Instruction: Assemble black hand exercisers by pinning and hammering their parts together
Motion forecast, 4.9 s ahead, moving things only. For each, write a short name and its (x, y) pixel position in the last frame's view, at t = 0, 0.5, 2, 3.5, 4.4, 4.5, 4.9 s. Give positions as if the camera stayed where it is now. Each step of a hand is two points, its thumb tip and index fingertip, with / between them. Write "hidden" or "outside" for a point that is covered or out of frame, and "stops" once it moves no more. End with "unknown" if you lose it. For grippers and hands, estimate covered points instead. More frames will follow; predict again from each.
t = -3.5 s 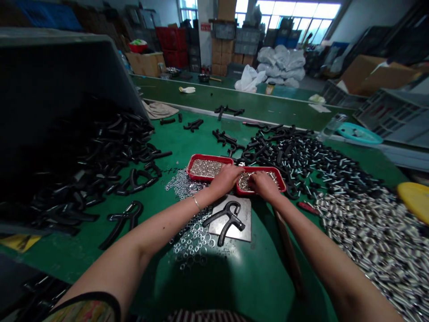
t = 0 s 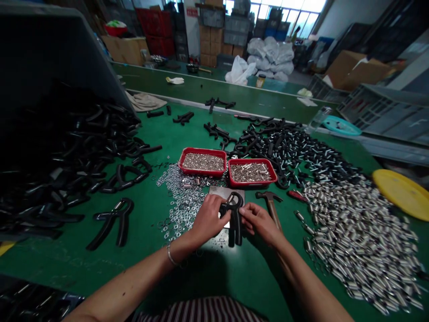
black hand exerciser: (234, 215) (233, 212) (214, 218) (221, 220) (224, 212) stops
left hand: (229, 210)/(228, 205) (228, 209)/(227, 202) (218, 216)/(227, 217) (231, 218)/(235, 221) (193, 160)/(194, 161) (192, 159)/(193, 161) (212, 182)/(211, 183)
right hand: (241, 209)/(245, 215) (238, 211)/(243, 214) (240, 229)/(238, 232) (240, 227)/(228, 211) (220, 170)/(222, 172) (212, 165)/(214, 167) (211, 164)/(211, 164)

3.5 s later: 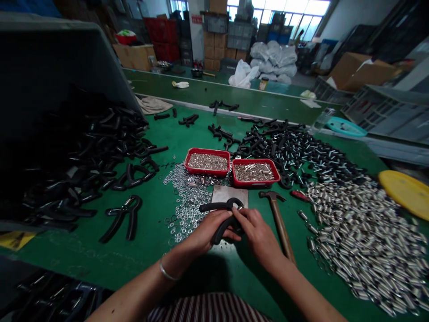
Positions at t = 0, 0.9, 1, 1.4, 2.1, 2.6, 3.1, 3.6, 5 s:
black hand exerciser: (225, 217) (227, 211) (227, 211) (227, 211) (234, 214) (232, 212) stops
wooden-handled claw hammer: (282, 228) (282, 228) (282, 228) (282, 228) (282, 228) (282, 228) (282, 228) (282, 228) (286, 241)
left hand: (235, 214)/(238, 218) (198, 160)/(199, 161) (197, 159)/(198, 161) (216, 181)/(215, 182) (231, 203)/(228, 203) (230, 201)/(227, 204) (230, 205)/(227, 207) (231, 208)/(229, 208) (231, 198)/(230, 193)
right hand: (243, 223)/(231, 207) (224, 169)/(225, 171) (216, 165)/(218, 166) (214, 164)/(215, 164) (219, 159)/(215, 159) (250, 199)/(251, 201) (244, 211)/(245, 215) (234, 208)/(232, 210) (276, 219)/(278, 221)

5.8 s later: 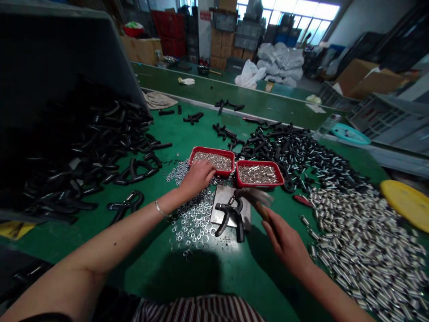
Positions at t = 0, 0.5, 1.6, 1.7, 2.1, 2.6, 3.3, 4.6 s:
wooden-handled claw hammer: (269, 219) (284, 254) (284, 254) (284, 254) (284, 254) (284, 254) (284, 254) (302, 276)
small red screwdriver: (302, 200) (302, 200) (309, 185) (281, 190) (252, 199) (240, 193) (275, 197) (275, 197)
left hand: (216, 173)/(217, 172) (203, 156)/(205, 157) (225, 219)/(226, 220) (229, 223)/(229, 223) (229, 221)/(229, 221) (229, 223)/(230, 222) (232, 208)/(229, 210) (230, 217)/(231, 211)
right hand: (265, 226)/(259, 209) (286, 229)/(283, 228) (300, 185)/(298, 187) (280, 190)/(275, 190) (247, 200)/(248, 198) (233, 197)/(235, 194) (280, 208)/(279, 202) (287, 255)/(287, 263)

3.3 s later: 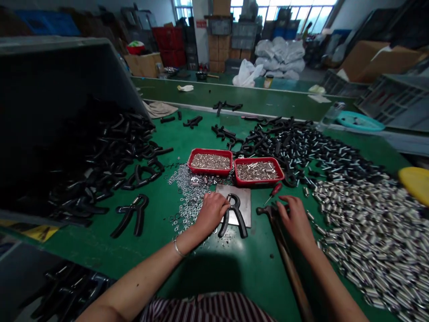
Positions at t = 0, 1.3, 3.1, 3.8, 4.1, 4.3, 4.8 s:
black hand exerciser: (234, 212) (231, 216) (133, 210) stops
wooden-handled claw hammer: (285, 253) (298, 267) (268, 245) (278, 254) stops
silver coil spring: hidden hidden hidden hidden (304, 185) (277, 198) (243, 209)
left hand: (230, 205)/(227, 207) (228, 213)/(229, 208) (117, 213)/(116, 210) (194, 200)/(191, 199) (222, 205)/(220, 202) (243, 202)/(241, 200) (243, 207)/(242, 205)
right hand: (279, 202)/(279, 197) (285, 249)/(286, 258) (270, 259)/(265, 241) (312, 198)/(309, 198) (300, 187)/(300, 187) (280, 197)/(273, 193) (247, 209)/(246, 208)

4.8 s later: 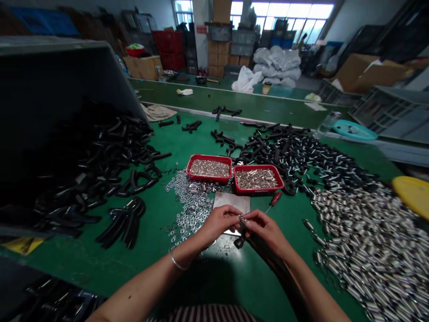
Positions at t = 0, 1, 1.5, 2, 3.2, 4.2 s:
silver coil spring: (242, 220) (246, 215) hidden hidden (238, 216) (208, 192)
black plastic exerciser handle: (142, 177) (134, 171) (173, 194) (228, 226) (228, 241) (208, 200)
left hand: (243, 218)/(241, 215) (146, 177)/(154, 180) unknown
right hand: (246, 221)/(245, 218) (248, 219)/(249, 210) unknown

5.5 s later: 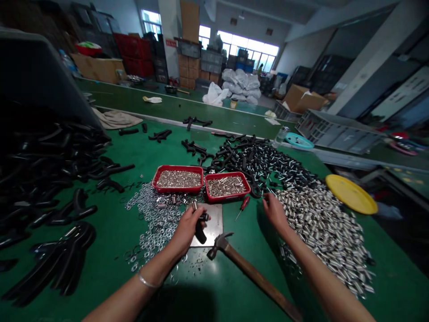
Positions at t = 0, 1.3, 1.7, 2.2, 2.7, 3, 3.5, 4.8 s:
wooden-handled claw hammer: (251, 272) (251, 272) (251, 272) (251, 272) (251, 272) (243, 265) (251, 264) (234, 238)
silver coil spring: (195, 206) (199, 209) (197, 211) (201, 222) (213, 220) (213, 218) (213, 218) hidden
black plastic exerciser handle: (200, 227) (203, 222) (201, 227) (206, 242) (202, 229) (200, 224) (200, 224) (204, 229)
left hand: (206, 207)/(207, 210) (205, 213)/(204, 216) (202, 212)/(203, 215) (205, 219)/(207, 220) (215, 220)/(213, 216) (219, 189)/(220, 191) (222, 181)/(221, 181) (205, 239)/(205, 205)
right hand: (260, 202)/(259, 198) (210, 224)/(211, 232) (204, 230)/(206, 233) (208, 231)/(204, 235) (223, 242)/(221, 242) (247, 274)/(243, 262) (244, 252)/(244, 256) (230, 238)/(234, 245)

